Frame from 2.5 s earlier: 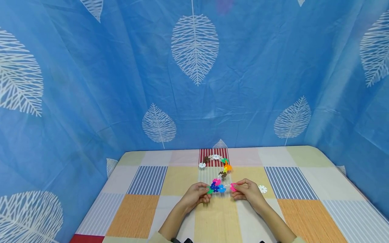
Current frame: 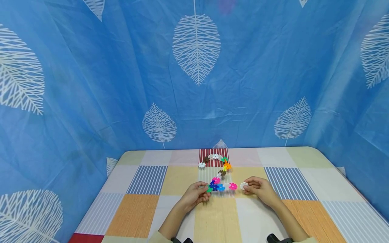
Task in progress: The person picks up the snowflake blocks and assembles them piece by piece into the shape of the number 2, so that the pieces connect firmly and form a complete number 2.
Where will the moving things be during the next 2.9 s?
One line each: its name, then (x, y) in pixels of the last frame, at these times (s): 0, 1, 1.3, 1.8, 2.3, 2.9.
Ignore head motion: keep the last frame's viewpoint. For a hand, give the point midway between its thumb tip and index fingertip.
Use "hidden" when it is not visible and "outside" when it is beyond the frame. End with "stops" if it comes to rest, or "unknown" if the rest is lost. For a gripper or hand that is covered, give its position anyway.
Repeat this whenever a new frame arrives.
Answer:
multicolored snowflake block assembly: (222, 173) (223, 174) (222, 176) (224, 178) (228, 181) (225, 178)
pink snowflake block: (233, 186) (233, 188) (234, 190) (234, 195) (235, 195) (233, 191)
white snowflake block: (244, 186) (240, 187) (240, 189) (241, 193) (242, 193) (239, 189)
right hand: (246, 186) (242, 188) (243, 191) (243, 196) (243, 196) (240, 192)

